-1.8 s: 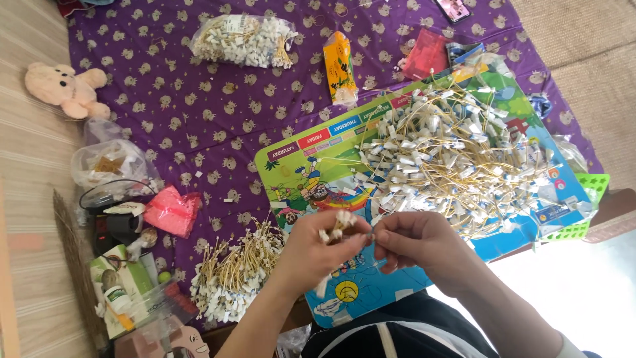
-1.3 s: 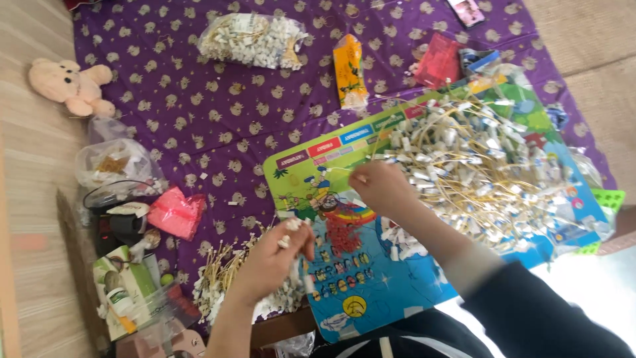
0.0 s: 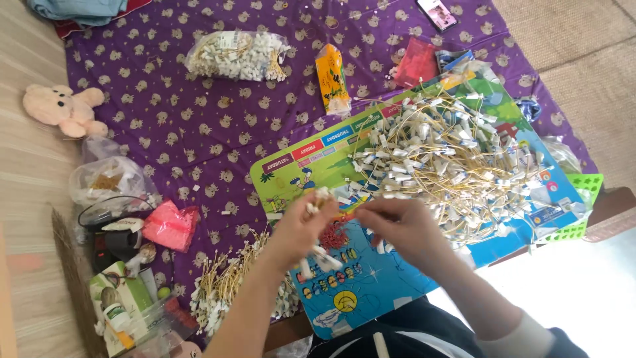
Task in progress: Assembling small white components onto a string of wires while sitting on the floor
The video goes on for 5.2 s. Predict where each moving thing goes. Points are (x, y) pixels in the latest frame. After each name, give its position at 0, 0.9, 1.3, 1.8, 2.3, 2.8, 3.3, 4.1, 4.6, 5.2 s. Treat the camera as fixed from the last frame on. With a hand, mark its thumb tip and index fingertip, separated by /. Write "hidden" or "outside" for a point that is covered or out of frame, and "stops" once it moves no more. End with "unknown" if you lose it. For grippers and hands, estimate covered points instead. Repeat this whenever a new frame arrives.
bunch of yellow wires with white connectors: (316, 214) (328, 258) (321, 269) (311, 265) (309, 289) (310, 297) (325, 279) (326, 272) (334, 269) (336, 266)
yellow wire with white connectors: (340, 225) (346, 245) (348, 248) (349, 251) (358, 263) (359, 269) (358, 257) (364, 267) (364, 270) (360, 258)
left hand: (339, 201)/(329, 199) (329, 254)/(349, 239) (356, 259)/(355, 248) (346, 255)/(345, 250) (350, 269)/(347, 264) (351, 274)/(348, 270) (348, 266)/(351, 260) (351, 276)/(348, 288) (360, 269)/(364, 285) (355, 269)/(344, 282)
right hand: (362, 219)/(357, 213) (358, 243)/(352, 250) (357, 251)/(355, 257) (366, 250)/(359, 255) (380, 258)/(367, 259) (382, 263)/(367, 265) (374, 257)/(367, 256) (399, 236)/(390, 242) (375, 259)/(364, 267) (373, 251)/(366, 248)

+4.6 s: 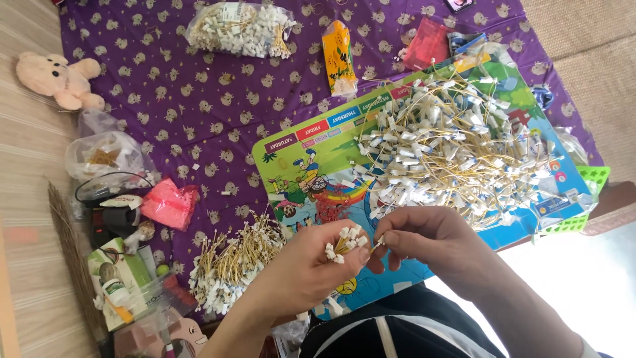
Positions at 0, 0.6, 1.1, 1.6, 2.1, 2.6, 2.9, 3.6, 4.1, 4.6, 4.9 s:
bunch of yellow wires with white connectors: (343, 247) (345, 244) (344, 248) (342, 242) (331, 238) (348, 253) (352, 257) (341, 243) (329, 248) (332, 246) (325, 247)
yellow wire with white connectors: (374, 249) (370, 237) (369, 240) (367, 238) (372, 244) (377, 242) (378, 240) (370, 231) (367, 231) (372, 227) (367, 232)
left hand: (371, 247)/(373, 264) (365, 248)/(353, 260) (363, 249)/(354, 263) (367, 244)/(352, 259) (370, 239)/(368, 254) (358, 252)/(365, 239) (356, 256)/(364, 234) (364, 233)/(368, 227) (368, 234)/(365, 227) (374, 233)/(373, 227) (361, 238)/(369, 228)
right hand: (386, 239)/(373, 246) (382, 231)/(375, 228) (383, 234)/(375, 230) (379, 234)/(370, 234) (387, 236)/(380, 233) (391, 236)/(376, 232) (392, 242)/(377, 228) (381, 226)/(381, 238) (378, 229)/(381, 242) stops

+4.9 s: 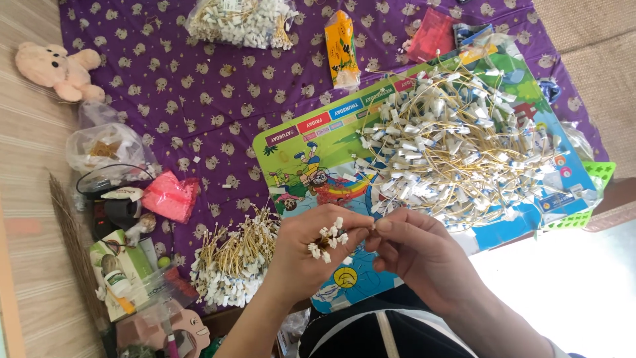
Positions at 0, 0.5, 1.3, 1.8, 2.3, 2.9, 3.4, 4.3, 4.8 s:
bunch of yellow wires with white connectors: (327, 242) (334, 244) (329, 249) (337, 227) (278, 225) (293, 200) (317, 180) (310, 177) (318, 178)
yellow wire with white connectors: (370, 227) (370, 229) (365, 235) (361, 243) hidden hidden hidden hidden hidden
yellow wire with white connectors: hidden hidden hidden hidden (482, 182) (488, 171) (492, 153) (401, 128) (366, 186)
left hand: (363, 232)/(372, 223) (362, 234)/(369, 227) (354, 241)/(366, 228) (357, 245)/(369, 230) (291, 205)/(305, 220) (305, 205)/(301, 213) (315, 186)/(318, 185) (318, 185)/(315, 184) (328, 187)/(319, 184)
right hand: (381, 225)/(381, 237) (381, 229)/(381, 239) (373, 236)/(376, 250) (367, 242)/(368, 249) (481, 187)/(481, 181) (507, 166)/(508, 161) (531, 153)/(531, 154) (404, 131)/(403, 123) (390, 163)/(385, 165)

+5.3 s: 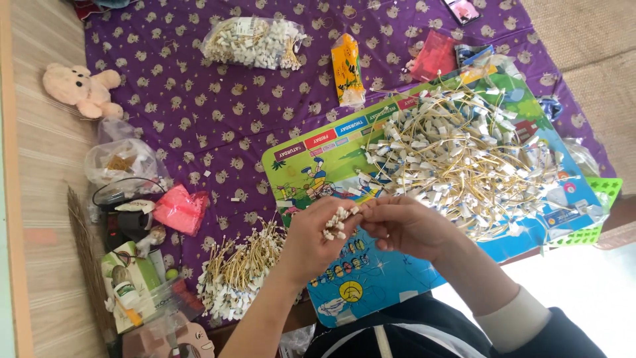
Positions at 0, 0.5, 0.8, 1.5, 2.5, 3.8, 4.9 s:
bunch of yellow wires with white connectors: (336, 224) (338, 232) (341, 238) (339, 242) (280, 218) (328, 182) (342, 229)
yellow wire with white connectors: (358, 208) (359, 216) (363, 221) (364, 233) hidden hidden hidden
yellow wire with white connectors: hidden hidden hidden hidden (381, 110) (351, 199) (372, 228)
left hand: (358, 212)/(363, 206) (363, 223)/(364, 218) (363, 226)/(369, 219) (365, 237)/(367, 230) (296, 209)/(311, 218) (340, 188)/(335, 194) (371, 232)/(373, 222)
right hand: (364, 213)/(359, 221) (367, 220)/(360, 224) (367, 222)/(362, 228) (372, 236)/(365, 242) (393, 105)/(384, 103) (366, 205)/(361, 200) (379, 228)/(374, 218)

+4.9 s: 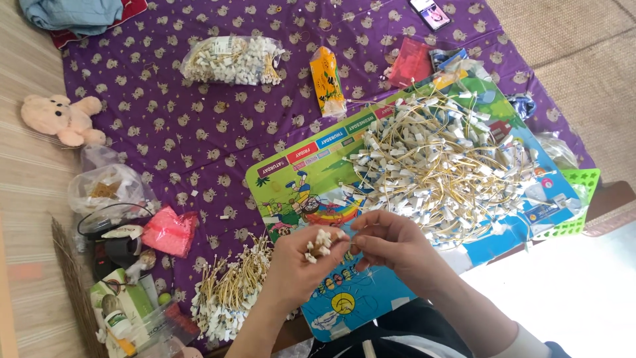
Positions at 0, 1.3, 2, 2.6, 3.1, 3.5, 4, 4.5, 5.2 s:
bunch of yellow wires with white connectors: (319, 246) (323, 252) (324, 264) (309, 255) (326, 264) (284, 247) (302, 247) (309, 207) (305, 208)
yellow wire with white connectors: (349, 242) (345, 263) (349, 252) (345, 261) (345, 272) hidden hidden hidden hidden
yellow wire with white connectors: hidden hidden hidden hidden hidden (383, 220) (373, 238) (350, 277) (327, 278)
left hand: (347, 246)/(349, 237) (343, 262)/(345, 259) (346, 258)/(351, 249) (339, 261)/(349, 253) (346, 266)/(332, 285) (299, 239)/(312, 254) (320, 240)/(327, 242) (316, 210)/(309, 218) (324, 208)/(321, 207)
right hand: (357, 241)/(352, 231) (349, 261)/(343, 266) (359, 252)/(354, 260) (352, 259)/(351, 268) (352, 273)/(352, 285) (384, 212)/(387, 216) (380, 239)/(371, 239) (366, 279)/(361, 278) (343, 265)/(338, 266)

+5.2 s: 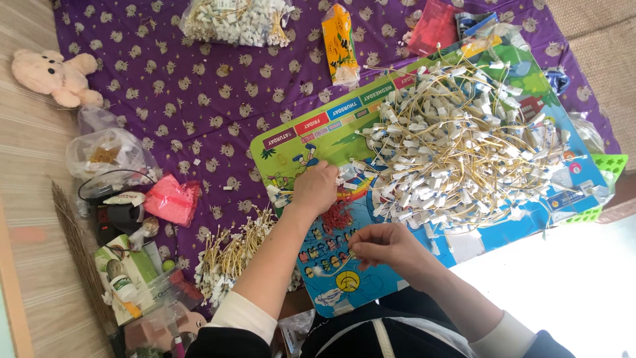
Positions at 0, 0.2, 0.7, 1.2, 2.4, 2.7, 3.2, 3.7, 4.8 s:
bunch of yellow wires with white connectors: (313, 185) (309, 182) (306, 185) (332, 217) (332, 233) (312, 212) (266, 179) (283, 180) (306, 183)
yellow wire with white connectors: (336, 262) (342, 255) (341, 257) (354, 217) (359, 244) (331, 216) hidden hidden hidden
yellow wire with white connectors: hidden hidden hidden hidden hidden hidden (351, 64) (388, 53) (374, 230)
left hand: (334, 186)/(331, 185) (330, 188)/(326, 184) (327, 186)/(321, 184) (362, 222)/(361, 212) (361, 245)/(363, 241) (331, 222)/(344, 199) (282, 167)/(295, 184) (304, 178)/(304, 187) (322, 196)/(320, 195)
right hand: (354, 249)/(348, 249) (356, 244)/(351, 244) (355, 238)/(349, 239) (362, 218)/(352, 222) (367, 246)/(360, 250) (339, 218)/(330, 226) (354, 65)/(349, 51) (404, 36)/(389, 30) (393, 224)/(389, 215)

